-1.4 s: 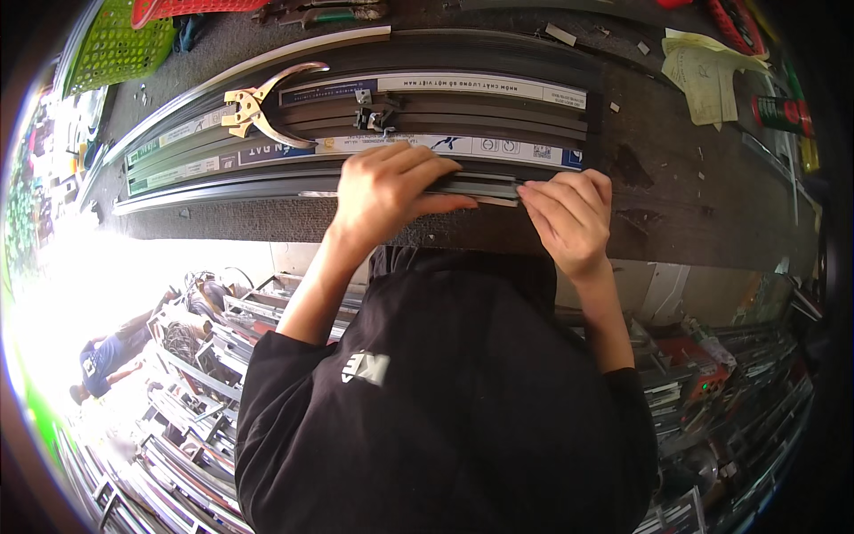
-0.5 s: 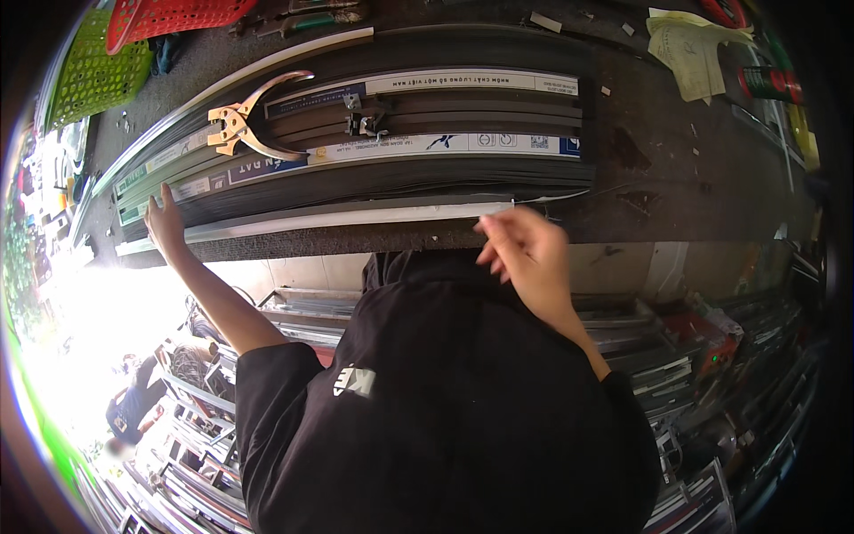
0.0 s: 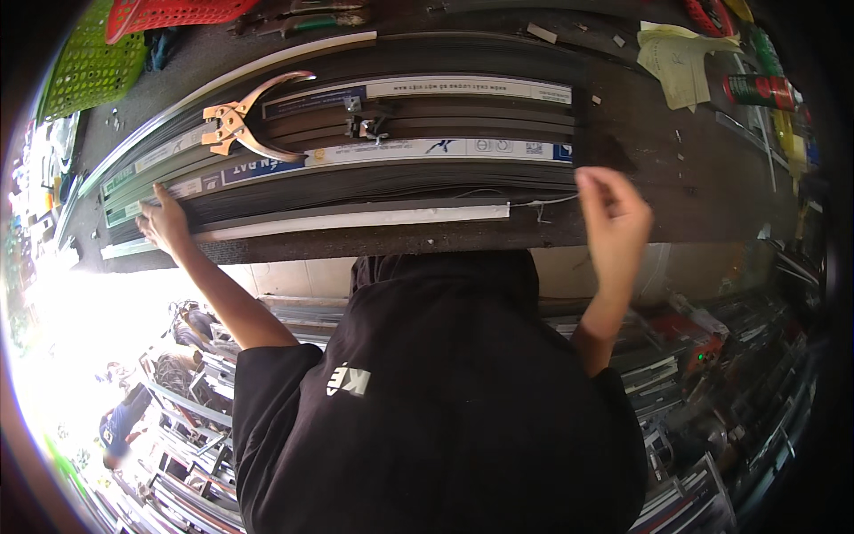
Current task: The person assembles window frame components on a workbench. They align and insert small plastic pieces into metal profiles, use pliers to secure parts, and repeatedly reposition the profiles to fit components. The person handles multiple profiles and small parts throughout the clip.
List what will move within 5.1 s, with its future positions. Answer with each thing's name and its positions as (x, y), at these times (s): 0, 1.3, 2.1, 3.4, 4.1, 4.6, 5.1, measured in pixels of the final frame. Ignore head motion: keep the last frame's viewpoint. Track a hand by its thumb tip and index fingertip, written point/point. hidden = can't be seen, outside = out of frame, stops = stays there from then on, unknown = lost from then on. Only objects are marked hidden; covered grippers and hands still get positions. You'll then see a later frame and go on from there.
long white and brown metal profile: (304, 220) (314, 219) (422, 218) (404, 165) (436, 195) (653, 208) (653, 208)
left hand: (154, 183)/(134, 204) (132, 223)/(130, 227) (130, 226)/(126, 231) (134, 229)/(119, 241) (150, 240)/(139, 241) (201, 170)/(177, 178) (502, 146)/(496, 127)
right hand: (576, 183)/(579, 174) (484, 202)/(454, 235) (628, 217)/(604, 230) (697, 191)/(686, 193) (672, 209)/(662, 208) (696, 197)/(698, 196) (714, 202)/(715, 192)

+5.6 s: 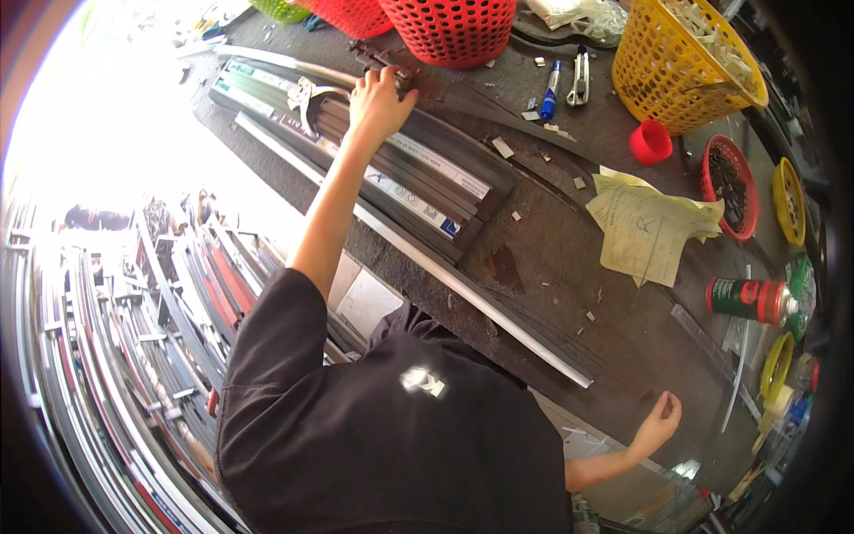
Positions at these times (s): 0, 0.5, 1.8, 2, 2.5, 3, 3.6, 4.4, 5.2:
long white and brown metal profile: (400, 243) (400, 243) (434, 265) (437, 268) (445, 268) (454, 273) (464, 288) (473, 294) (473, 294)
rusty cutting pliers with green handles: (380, 61) (342, 47) (610, 400) (607, 396) (619, 392) (628, 387) (670, 348) stops
left hand: (413, 94)/(394, 72) (346, 50)/(345, 42) (555, 371)/(559, 362) (556, 369)/(571, 345) (571, 367)/(578, 341) (566, 363)/(576, 339) (562, 369)/(577, 347) (609, 408)/(627, 402) (622, 412)/(643, 401)
right hand: (665, 394)/(668, 393) (631, 407)/(630, 402) (604, 422)/(605, 422) (600, 415)/(607, 414) (607, 407)/(617, 404) (619, 406)/(625, 408) (637, 398)/(652, 387) (661, 408)/(656, 406) (652, 408)/(644, 412)

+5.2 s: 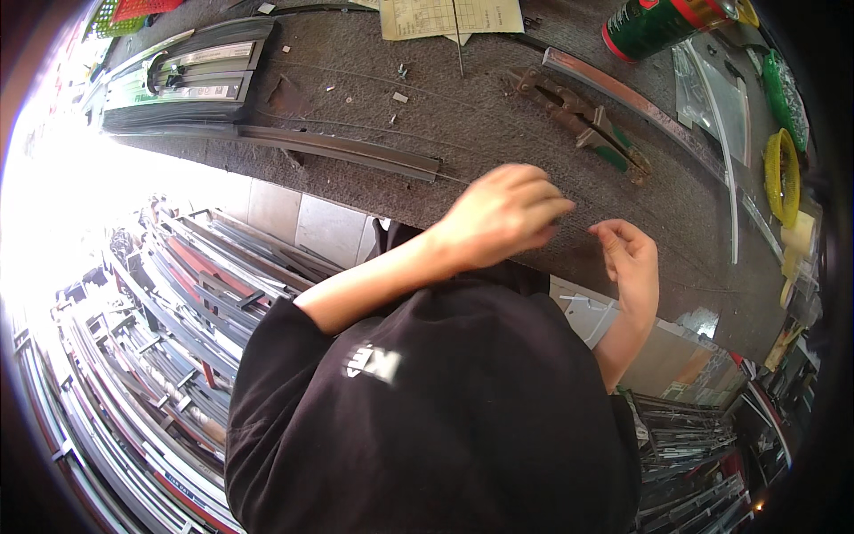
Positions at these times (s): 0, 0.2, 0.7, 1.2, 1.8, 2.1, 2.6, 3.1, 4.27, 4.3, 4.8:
long white and brown metal profile: (260, 136) (260, 136) (255, 135) (249, 130) (246, 127) (246, 129) (245, 129) (247, 128) (245, 120) (244, 119) (232, 123)
rusty cutting pliers with green handles: (584, 123) (584, 123) (584, 123) (584, 123) (584, 123) (584, 123) (584, 123) (584, 123) (491, 247) (516, 243) (464, 251)
small black plastic end cap: hidden hidden (444, 169) (448, 172) (449, 171) (448, 174) (446, 176) (443, 170) (444, 156) (444, 156) (433, 155)
thin gray cord: (582, 224) (532, 206) (608, 238) (608, 238) (608, 238) (608, 238) (608, 238) (608, 238) hidden hidden hidden
left hand: (544, 232)/(567, 206) (452, 190)/(462, 164) (403, 184)/(408, 149) (409, 187)/(407, 150) (410, 185)/(409, 146) (408, 186)/(410, 146) (407, 190)/(410, 148) (410, 185)/(414, 146) (410, 168)/(421, 135) (409, 167)/(421, 133) (392, 164)/(410, 130)
right hand: (601, 223)/(593, 233) (587, 226)/(593, 231) (444, 199)/(454, 163) (441, 190)/(453, 163) (439, 191)/(452, 159) (439, 191)/(453, 158) (440, 195)/(447, 159) (429, 186)/(445, 154) (458, 253)/(472, 254) (458, 252)/(471, 256) (420, 243)/(427, 253)

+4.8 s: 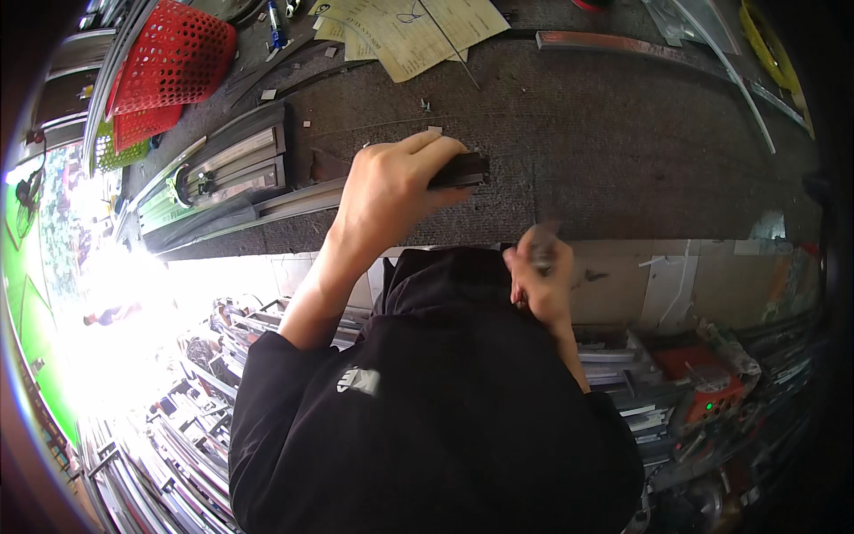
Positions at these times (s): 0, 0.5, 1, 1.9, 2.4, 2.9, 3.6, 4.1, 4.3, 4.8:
long white and brown metal profile: (287, 204) (287, 223) (277, 224) (279, 225) (290, 223) (302, 223) (281, 217) (278, 211) (284, 206) (271, 215)
rusty cutting pliers with green handles: (544, 250) (545, 242) (560, 234) (630, 137) (604, 18) (589, 29) stops
small black plastic end cap: (486, 170) (484, 200) (479, 195) (489, 200) hidden hidden hidden hidden hidden hidden
left hand: (452, 193)/(457, 155) (457, 223)/(457, 186) (451, 219)/(452, 184) (488, 224)/(480, 185) (497, 217)/(496, 184) (281, 224)/(238, 225) (216, 217)/(217, 230) (223, 214)/(206, 233) (209, 226)/(203, 235) (149, 230)/(147, 224)
right hand: (503, 257)/(512, 264) (497, 264)/(515, 261) (516, 261)/(533, 263) (583, 156)/(601, 170) (615, 41)/(632, 18) (463, 157)/(461, 143) (351, 205)/(350, 186) (340, 215)/(333, 194) (352, 207)/(345, 184) (218, 215)/(223, 217)

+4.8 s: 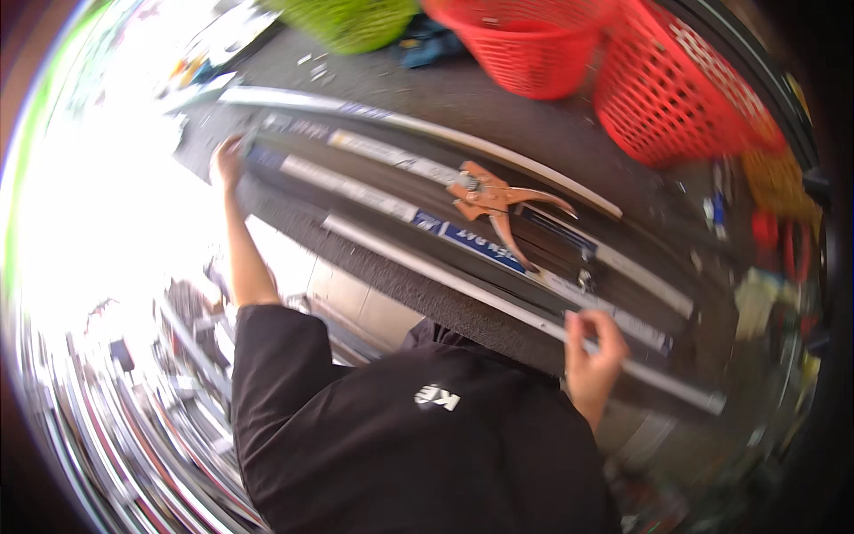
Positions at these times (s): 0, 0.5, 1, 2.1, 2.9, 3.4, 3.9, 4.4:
long thin gray cord: hidden (257, 188) (252, 183) hidden (735, 447) (770, 412) (772, 443) hidden
left hand: (238, 145)/(241, 135) (225, 149)/(228, 149) (219, 136)/(214, 142) (250, 203)/(243, 197) (694, 431)/(703, 432) (732, 443)/(750, 433) (754, 441)/(762, 436) (780, 437)/(780, 434)
right hand: (573, 319)/(580, 327) (524, 274)/(529, 284) (532, 269)/(533, 282) (656, 356)/(666, 346) unknown

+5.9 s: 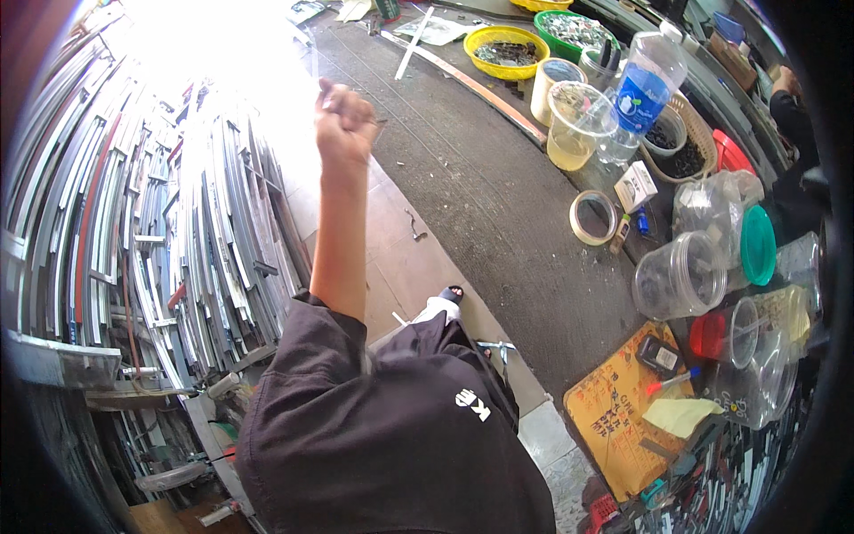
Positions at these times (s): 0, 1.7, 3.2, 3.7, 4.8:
long thin gray cord: hidden (535, 226) hidden hidden (306, 23)
left hand: (321, 84)/(324, 79) (560, 357)/(547, 332) (254, 67)/(261, 67) (281, 79)/(282, 85) (307, 19)/(306, 21)
right hand: (616, 416)/(603, 410) outside/(708, 510) (676, 325)/(675, 326) (320, 78)/(321, 85) (324, 19)/(331, 19)

